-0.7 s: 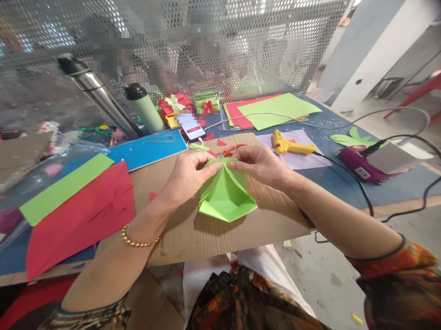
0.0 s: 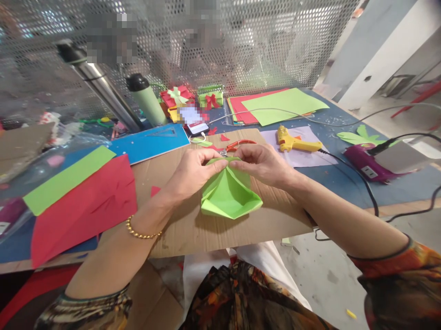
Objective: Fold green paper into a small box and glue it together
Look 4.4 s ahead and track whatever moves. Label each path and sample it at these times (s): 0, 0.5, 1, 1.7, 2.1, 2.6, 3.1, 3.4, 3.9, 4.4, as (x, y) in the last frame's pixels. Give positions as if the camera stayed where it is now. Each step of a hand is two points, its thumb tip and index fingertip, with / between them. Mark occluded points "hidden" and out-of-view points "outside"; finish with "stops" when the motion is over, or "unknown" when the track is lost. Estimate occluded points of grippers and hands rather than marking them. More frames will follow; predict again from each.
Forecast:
folded green paper box: (230, 191) (224, 183) (228, 189) (231, 190) (236, 200) (239, 185) (241, 182) (238, 183) (241, 187) (237, 174)
left hand: (229, 162)/(227, 169) (222, 156)/(221, 165) (225, 160)/(225, 168) (229, 165)/(230, 157) (239, 166)/(231, 146) (228, 169)/(223, 178) (229, 164)/(229, 170) (227, 164)/(226, 169) (232, 168)/(222, 177) (230, 158)/(221, 165)
right hand: (223, 163)/(245, 168) (228, 157)/(243, 172) (224, 164)/(244, 171) (225, 164)/(234, 172) (225, 164)/(236, 169) (234, 154)/(242, 161) (235, 151)/(246, 158) (233, 156)/(240, 161) (235, 160)/(242, 164) (239, 137)/(247, 155)

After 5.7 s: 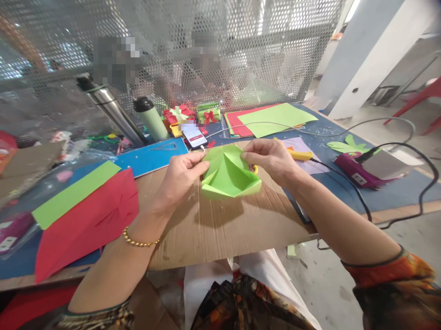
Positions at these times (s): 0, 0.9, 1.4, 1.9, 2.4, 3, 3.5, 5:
folded green paper box: (229, 172) (231, 172) (230, 175) (230, 176) (228, 177) (229, 180) (228, 184) (227, 194)
left hand: (214, 165)/(217, 170) (216, 164)/(219, 152) (213, 164)/(216, 157) (211, 166)/(215, 162) (222, 162)/(212, 163) (217, 162)/(217, 163) (220, 165)/(220, 168) (222, 171)/(220, 182)
right hand: (241, 158)/(244, 160) (237, 158)/(235, 149) (238, 157)/(238, 152) (239, 159)/(239, 156) (232, 157)/(237, 162) (231, 160)/(234, 159) (233, 164)/(238, 165) (227, 166)/(242, 178)

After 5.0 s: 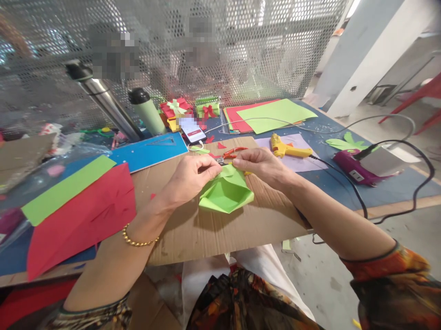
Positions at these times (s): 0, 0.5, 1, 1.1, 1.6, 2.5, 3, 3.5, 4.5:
right hand: (227, 161)/(241, 174) (221, 168)/(232, 175) (221, 170)/(237, 175) (223, 166)/(240, 174) (227, 158)/(240, 175) (226, 164)/(235, 172) (226, 166)/(236, 174) (224, 170)/(237, 177) (228, 160)/(239, 172)

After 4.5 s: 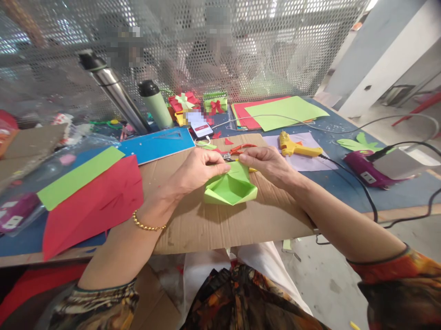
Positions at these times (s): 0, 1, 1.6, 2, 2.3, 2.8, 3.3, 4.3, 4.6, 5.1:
folded green paper box: (231, 185) (235, 187) (235, 186) (235, 190) (237, 181) (237, 185) (237, 187) (238, 174) (244, 156) (235, 172)
left hand: (231, 167)/(220, 176) (237, 166)/(219, 178) (237, 162)/(215, 174) (232, 167)/(223, 177) (228, 161)/(219, 173) (231, 166)/(223, 176) (239, 171)/(225, 180) (235, 146)/(234, 171) (238, 158)/(234, 127) (225, 185)/(226, 187)
right hand: (237, 154)/(246, 168) (230, 166)/(245, 175) (230, 163)/(246, 173) (228, 167)/(244, 177) (235, 161)/(247, 171) (234, 163)/(247, 172) (231, 164)/(244, 174) (238, 157)/(246, 164) (246, 143)/(253, 151) (237, 159)/(241, 164)

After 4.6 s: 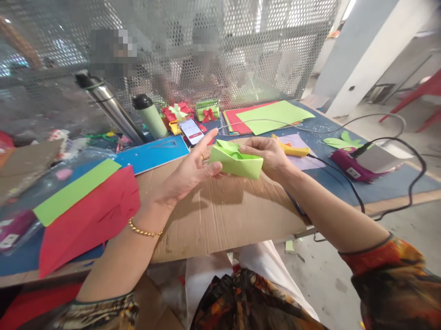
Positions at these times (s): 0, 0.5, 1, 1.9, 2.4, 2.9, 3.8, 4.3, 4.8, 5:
folded green paper box: (235, 160) (229, 176) (228, 174) (215, 172) (216, 173) (215, 173) (218, 167) (218, 163) (210, 159) (211, 160)
left hand: (226, 162)/(224, 134) (219, 189)/(221, 191) (219, 183)/(209, 191) (209, 180)/(195, 187) (211, 183)/(198, 189) (209, 183)/(198, 189) (208, 178)/(204, 180) (211, 167)/(208, 161) (205, 163)/(201, 161) (207, 165)/(202, 163)
right hand: (236, 148)/(244, 155) (229, 163)/(234, 168) (235, 153)/(231, 154) (228, 170)/(226, 169) (231, 172)/(230, 173) (230, 172)/(233, 168) (223, 172)/(221, 157) (221, 169)/(221, 151) (218, 165)/(220, 156) (217, 167)/(222, 161)

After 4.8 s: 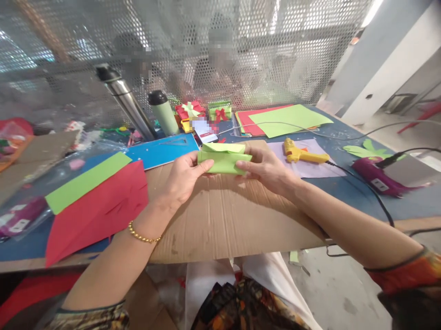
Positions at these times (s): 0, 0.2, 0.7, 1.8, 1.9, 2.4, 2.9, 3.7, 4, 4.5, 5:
folded green paper box: (223, 159) (224, 160) (223, 165) (224, 172) (224, 171) (225, 172) (225, 173) (233, 181) (230, 181) (230, 205) (229, 204)
left hand: (218, 162)/(213, 159) (221, 164)/(214, 162) (221, 165)/(218, 165) (227, 173)/(224, 162) (228, 171)/(225, 162) (220, 169)/(223, 162) (212, 169)/(220, 160) (216, 175)/(229, 174) (212, 174)/(229, 161) (234, 194)/(212, 203) (225, 186)/(206, 198)
right hand: (233, 164)/(233, 156) (231, 167)/(235, 161) (229, 170)/(233, 161) (228, 169)/(229, 166) (230, 171)/(231, 166) (234, 170)/(237, 165) (235, 170)/(234, 164) (235, 174)/(240, 177) (234, 176)/(240, 179) (231, 195)/(238, 199) (235, 193)/(239, 196)

